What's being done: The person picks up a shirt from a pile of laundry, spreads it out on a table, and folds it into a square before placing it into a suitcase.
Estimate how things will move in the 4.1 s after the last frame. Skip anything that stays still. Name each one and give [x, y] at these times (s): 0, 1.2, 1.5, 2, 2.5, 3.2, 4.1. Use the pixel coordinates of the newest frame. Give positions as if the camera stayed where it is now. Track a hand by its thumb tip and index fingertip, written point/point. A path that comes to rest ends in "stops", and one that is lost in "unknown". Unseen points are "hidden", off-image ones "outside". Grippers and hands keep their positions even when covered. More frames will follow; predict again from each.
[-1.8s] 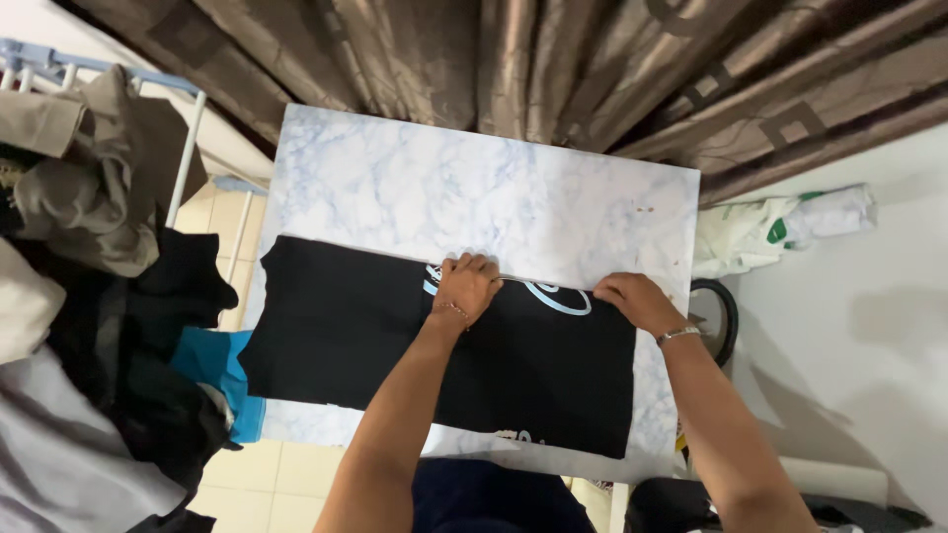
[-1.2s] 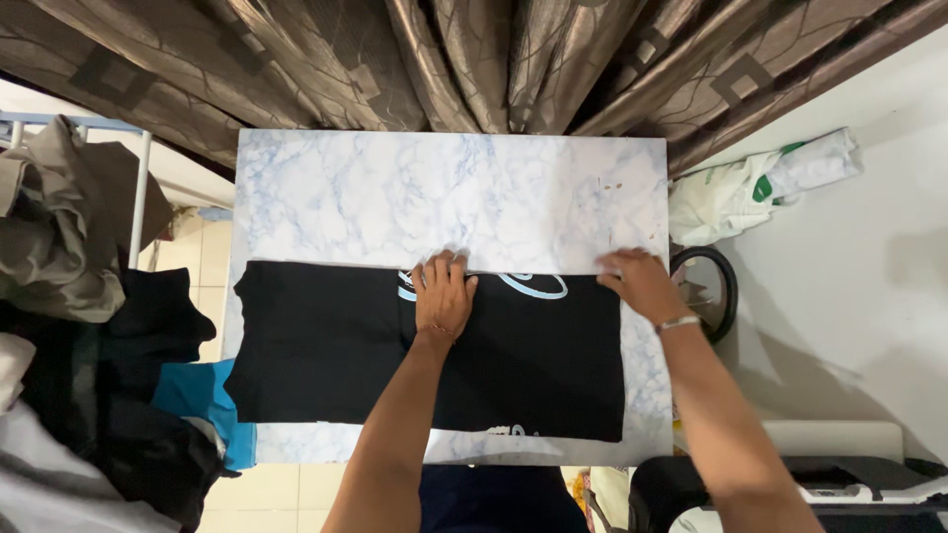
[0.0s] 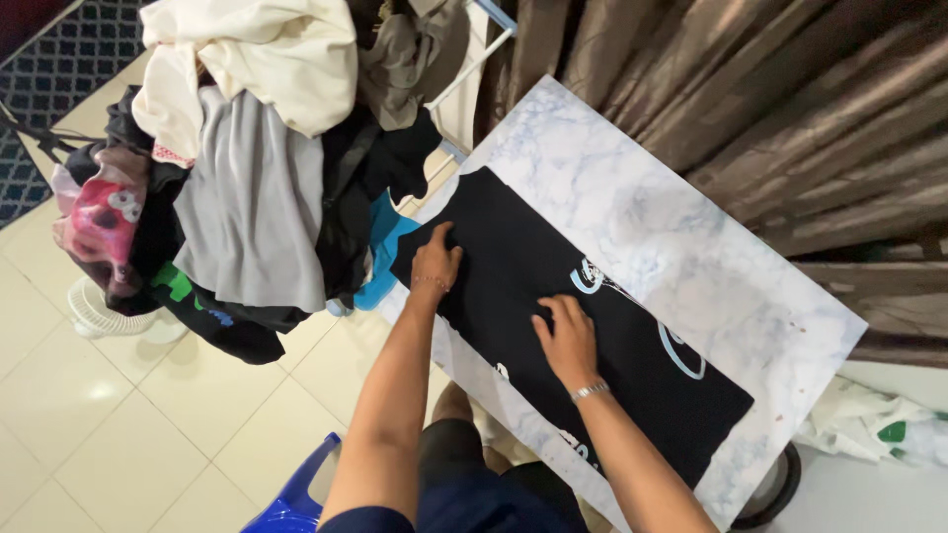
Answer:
black T-shirt with light blue lettering: [563, 329] [541, 314] [536, 298] [531, 291] [531, 294] [536, 315] [550, 332]
left hand: [454, 249]/[445, 225] [497, 287]/[497, 250] [472, 272]/[460, 235] [451, 239]/[442, 224] [485, 250]/[492, 221] [514, 241]/[506, 201] [414, 293]/[392, 281]
right hand: [535, 317]/[543, 300] [496, 205]/[500, 193] [504, 189]/[511, 189] [495, 187]/[502, 187] [502, 201]/[504, 189] [527, 283]/[541, 246] [528, 226]/[542, 203]

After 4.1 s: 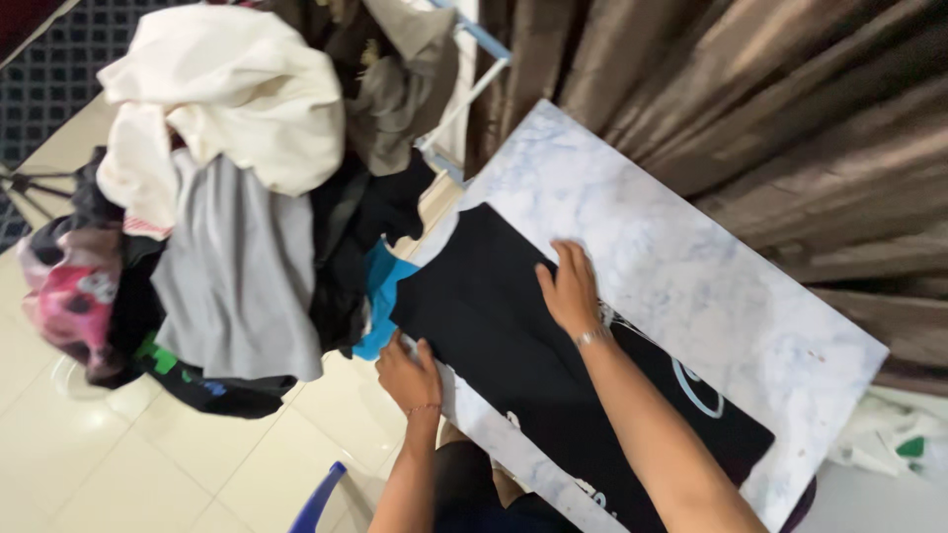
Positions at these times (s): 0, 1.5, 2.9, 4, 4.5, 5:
black T-shirt with light blue lettering: [570, 378] [572, 314] [581, 323] [567, 295] stops
left hand: [424, 341]/[398, 329] [567, 432]/[566, 385] [579, 450]/[568, 437] [604, 475]/[608, 428] [550, 410]/[537, 401] [564, 419]/[574, 383]
right hand: [540, 265]/[553, 241] [581, 418]/[602, 376] [711, 407]/[704, 404] [618, 407]/[634, 365] [593, 388]/[586, 371] [620, 351]/[623, 338]

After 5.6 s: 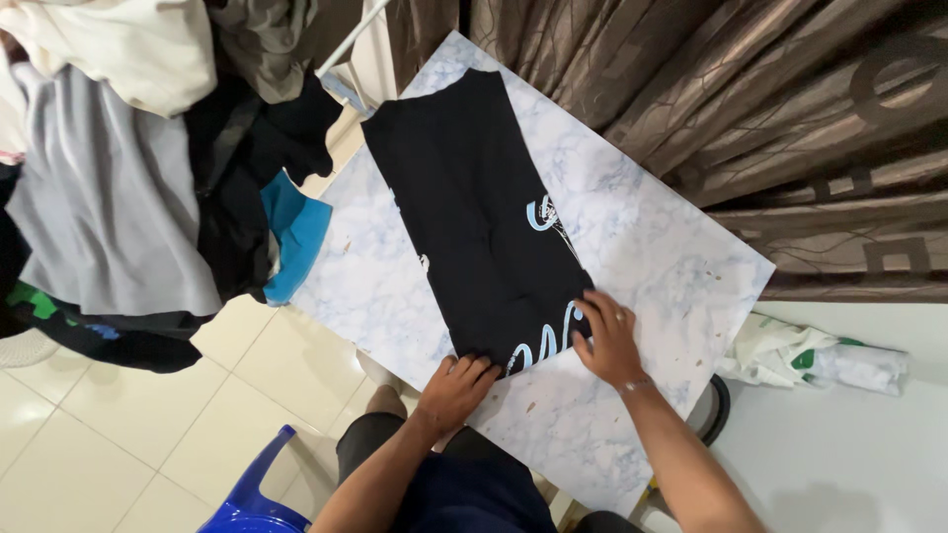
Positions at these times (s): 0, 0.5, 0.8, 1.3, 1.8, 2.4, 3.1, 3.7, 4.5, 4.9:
black T-shirt with light blue lettering: [477, 225] [472, 245] [461, 279] [444, 303] [456, 279] [476, 239] [471, 231] stops
left hand: [478, 387]/[496, 364] [445, 409]/[454, 395] [376, 417]/[387, 395] [341, 413]/[342, 401] [377, 331]/[369, 335] [410, 188]/[404, 183] [404, 154]/[399, 164] [397, 180]/[395, 188] [439, 211]/[423, 172] [400, 192]/[389, 189]
right hand: [577, 334]/[578, 301] [565, 368]/[557, 347] [528, 417]/[518, 402] [507, 428]/[509, 412] [515, 369]/[519, 368] [547, 237]/[551, 239] [551, 202]/[551, 209] [539, 224]/[545, 226] [511, 224]/[548, 197] [534, 222]/[559, 210]

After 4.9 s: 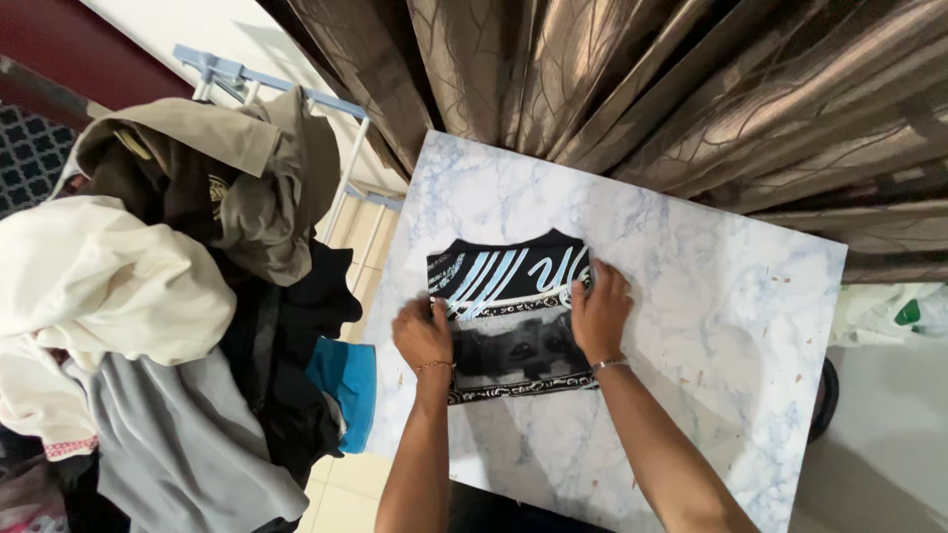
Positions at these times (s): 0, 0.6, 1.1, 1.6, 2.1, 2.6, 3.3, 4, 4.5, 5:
black T-shirt with light blue lettering: [514, 317] [515, 316] [513, 290] [503, 335] [507, 383] [506, 386] [507, 385] [508, 382] [505, 389] [504, 379]
left hand: [438, 301]/[426, 298] [436, 279]/[418, 256] [427, 251]/[413, 225] [413, 400]/[418, 387] [412, 456]/[418, 443] [438, 396]/[431, 393] [427, 395]/[425, 396] [428, 391]/[423, 386] [458, 394]/[450, 363] [469, 372]/[444, 337]
right hand: [575, 283]/[596, 261] [582, 268]/[600, 248] [592, 239]/[602, 214] [593, 390]/[595, 381] [597, 430]/[590, 417] [576, 383]/[579, 383] [580, 381]/[583, 380] [585, 379]/[587, 380] [572, 373]/[580, 356] [537, 363]/[564, 322]

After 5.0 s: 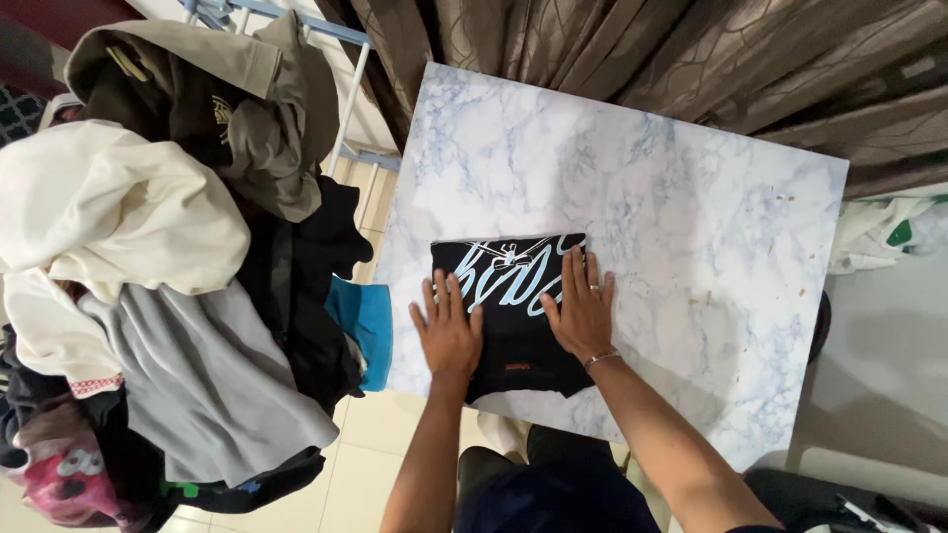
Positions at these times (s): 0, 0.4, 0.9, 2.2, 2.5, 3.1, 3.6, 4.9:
black T-shirt with light blue lettering: [512, 314] [515, 319] [521, 313] [478, 315] [479, 313] [478, 321] [478, 315] [821, 471]
left hand: [478, 309]/[450, 276] [459, 357]/[429, 324] [453, 342]/[437, 330] [409, 333]/[398, 335] [405, 327]/[402, 332] [406, 321]/[399, 330] [397, 320]/[393, 308] [777, 372]/[785, 356]
right hand: [543, 298]/[569, 255] [544, 296]/[569, 254] [559, 256]/[557, 240] [531, 260]/[541, 255] [535, 255]/[542, 256] [522, 259]/[534, 254] [538, 258]/[533, 259] outside

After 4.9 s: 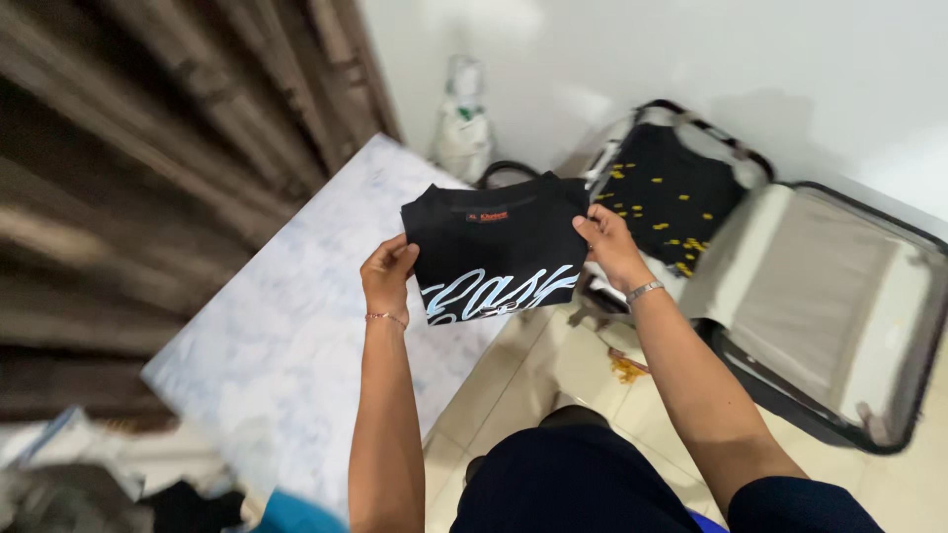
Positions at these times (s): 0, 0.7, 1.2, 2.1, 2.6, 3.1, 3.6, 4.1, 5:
black T-shirt with light blue lettering: [498, 249] [633, 170] [634, 174] [633, 167] [629, 167] [629, 155] [626, 162] [625, 176] [626, 158]
left hand: [416, 246]/[412, 236] [564, 135]/[562, 126] [579, 128]/[579, 119] [596, 106]/[595, 98] [620, 149]/[609, 113] [609, 142]/[595, 113] [577, 169]/[569, 146] [557, 189]/[550, 185] [603, 156]/[599, 129]
right hand: [576, 220]/[575, 224] [723, 176]/[719, 181] [718, 189]/[712, 197] [704, 175]/[732, 163] [646, 161]/[681, 147] [642, 154]/[678, 136] [606, 184]/[636, 163] [600, 109]/[601, 106] [654, 146]/[672, 133]

